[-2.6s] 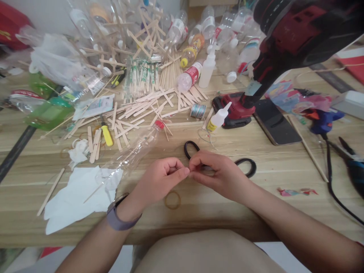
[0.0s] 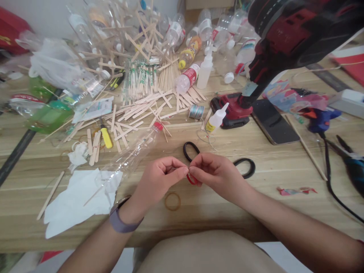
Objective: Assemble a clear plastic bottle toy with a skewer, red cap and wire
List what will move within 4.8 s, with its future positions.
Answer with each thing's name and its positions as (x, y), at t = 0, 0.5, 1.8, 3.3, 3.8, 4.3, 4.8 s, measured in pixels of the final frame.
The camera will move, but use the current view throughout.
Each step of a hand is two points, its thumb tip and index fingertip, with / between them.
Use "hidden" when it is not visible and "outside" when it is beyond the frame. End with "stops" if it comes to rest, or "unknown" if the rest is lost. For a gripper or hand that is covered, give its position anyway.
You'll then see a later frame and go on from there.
red plastic ring: (194, 178) (193, 179) hidden (186, 165) (184, 168) (188, 169) (188, 172)
left hand: (187, 169)/(186, 175) (188, 172)/(185, 177) (180, 169)/(181, 172) (180, 160)/(179, 166) (183, 159)/(179, 168) (188, 163)/(183, 169) (183, 161)/(180, 169)
right hand: (187, 170)/(192, 175) (187, 170)/(191, 175) (190, 170)/(190, 177) (190, 167)/(190, 165) (188, 170)/(186, 166) (188, 170)/(188, 168) (188, 171)/(188, 169)

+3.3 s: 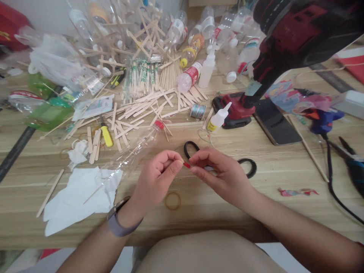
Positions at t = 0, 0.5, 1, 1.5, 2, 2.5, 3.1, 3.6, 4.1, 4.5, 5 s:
red plastic ring: (187, 165) (185, 168) (189, 169) (189, 171) (193, 177) (192, 179) (190, 182) (185, 183) (190, 161) stops
left hand: (182, 160)/(180, 166) (185, 158)/(180, 168) (189, 162)/(185, 169) (185, 160)/(181, 169) (182, 157)/(180, 167) (184, 158)/(181, 169) (187, 159)/(183, 172) (186, 160)/(183, 172) (186, 167)/(186, 173) (186, 168)/(182, 182) (199, 192)/(193, 207)
right hand: (192, 167)/(191, 164) (189, 169)/(187, 165) (189, 169)/(190, 168) (189, 171)/(189, 169) (191, 172)/(194, 164) (189, 174)/(187, 175) (190, 173)/(194, 183) (188, 174)/(191, 182) (191, 165)/(202, 169) (190, 167)/(195, 164) (197, 170)/(193, 172)

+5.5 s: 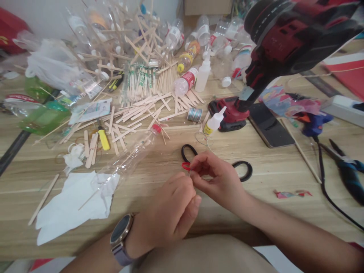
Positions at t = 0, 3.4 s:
red plastic ring: (187, 166) (203, 143)
right hand: (193, 173)/(191, 171) (153, 257)/(162, 264)

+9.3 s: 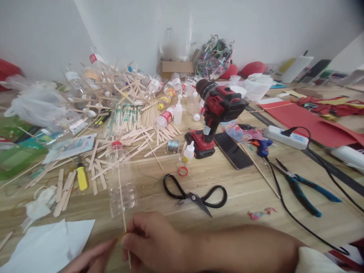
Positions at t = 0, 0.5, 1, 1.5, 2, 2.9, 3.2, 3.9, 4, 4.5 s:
clear bottle with red cap and skewer: (121, 184) (117, 186) (111, 187) (93, 189) (111, 185) (120, 179) (126, 173) (123, 172) stops
yellow rubber band: (120, 239) (119, 245) (125, 237) (120, 235) (133, 232) (127, 227) (131, 236) (131, 219) (130, 223) (127, 217)
right hand: (124, 246)/(126, 256) (109, 250)/(129, 254) (124, 237)/(130, 237) (135, 246)/(126, 258) (129, 243)/(134, 258) (111, 247)/(126, 246) (124, 230)/(131, 241) (122, 226)/(131, 235) (121, 229)/(131, 240) (126, 222)/(129, 236)

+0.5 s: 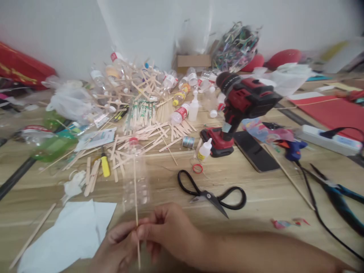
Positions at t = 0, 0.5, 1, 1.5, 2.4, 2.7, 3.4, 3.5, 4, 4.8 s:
clear bottle with red cap and skewer: (135, 177) (130, 177) (115, 177) (130, 175) (138, 170) (143, 165) (141, 164) (141, 166) (139, 164) (136, 161)
yellow rubber band: (137, 229) (142, 223) (139, 220) (149, 220) (144, 215) (148, 224) (147, 208) (146, 211) (144, 206) (145, 197)
left hand: (141, 222)/(146, 223) (144, 217)/(144, 226) (140, 204)/(139, 215) (149, 207)/(144, 222) (148, 231)/(148, 220) (149, 248)/(144, 267) (141, 213)/(144, 217) (148, 216)/(144, 231) (150, 205)/(147, 215) (150, 196)/(148, 206)
right hand: (130, 232)/(146, 239) (142, 223)/(147, 224) (152, 233)/(144, 242) (146, 230)/(150, 243) (132, 230)/(144, 232) (141, 217)/(148, 228) (141, 213)/(148, 223) (141, 216)/(147, 226) (145, 210)/(146, 223) (160, 210)/(161, 215)

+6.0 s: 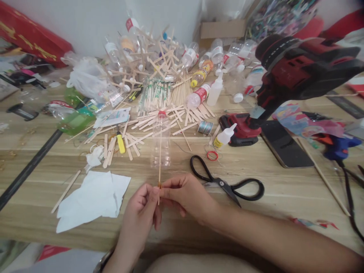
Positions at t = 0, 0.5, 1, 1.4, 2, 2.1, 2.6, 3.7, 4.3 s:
clear bottle with red cap and skewer: (161, 144) (163, 141) (158, 139) (153, 140) (159, 137) (159, 137) (154, 141) (165, 144) (169, 142)
yellow rubber band: (160, 187) (166, 192) (164, 180) (161, 183) (168, 174) (169, 173) (171, 188) (163, 190) (163, 190)
left hand: (160, 184)/(159, 203) (166, 201)/(167, 208) (153, 181)/(156, 181) (165, 187)/(157, 192) (174, 174)/(169, 180) (175, 173)/(170, 180) (174, 173)/(169, 185) (162, 198)/(163, 196) (156, 199)/(159, 205)
right hand: (152, 189)/(162, 202) (162, 187)/(165, 194) (160, 182)/(165, 187) (158, 181)/(164, 191) (163, 177)/(165, 186) (165, 178)/(169, 186) (178, 187)/(179, 201) (153, 189)/(165, 202) (156, 183)/(166, 198)

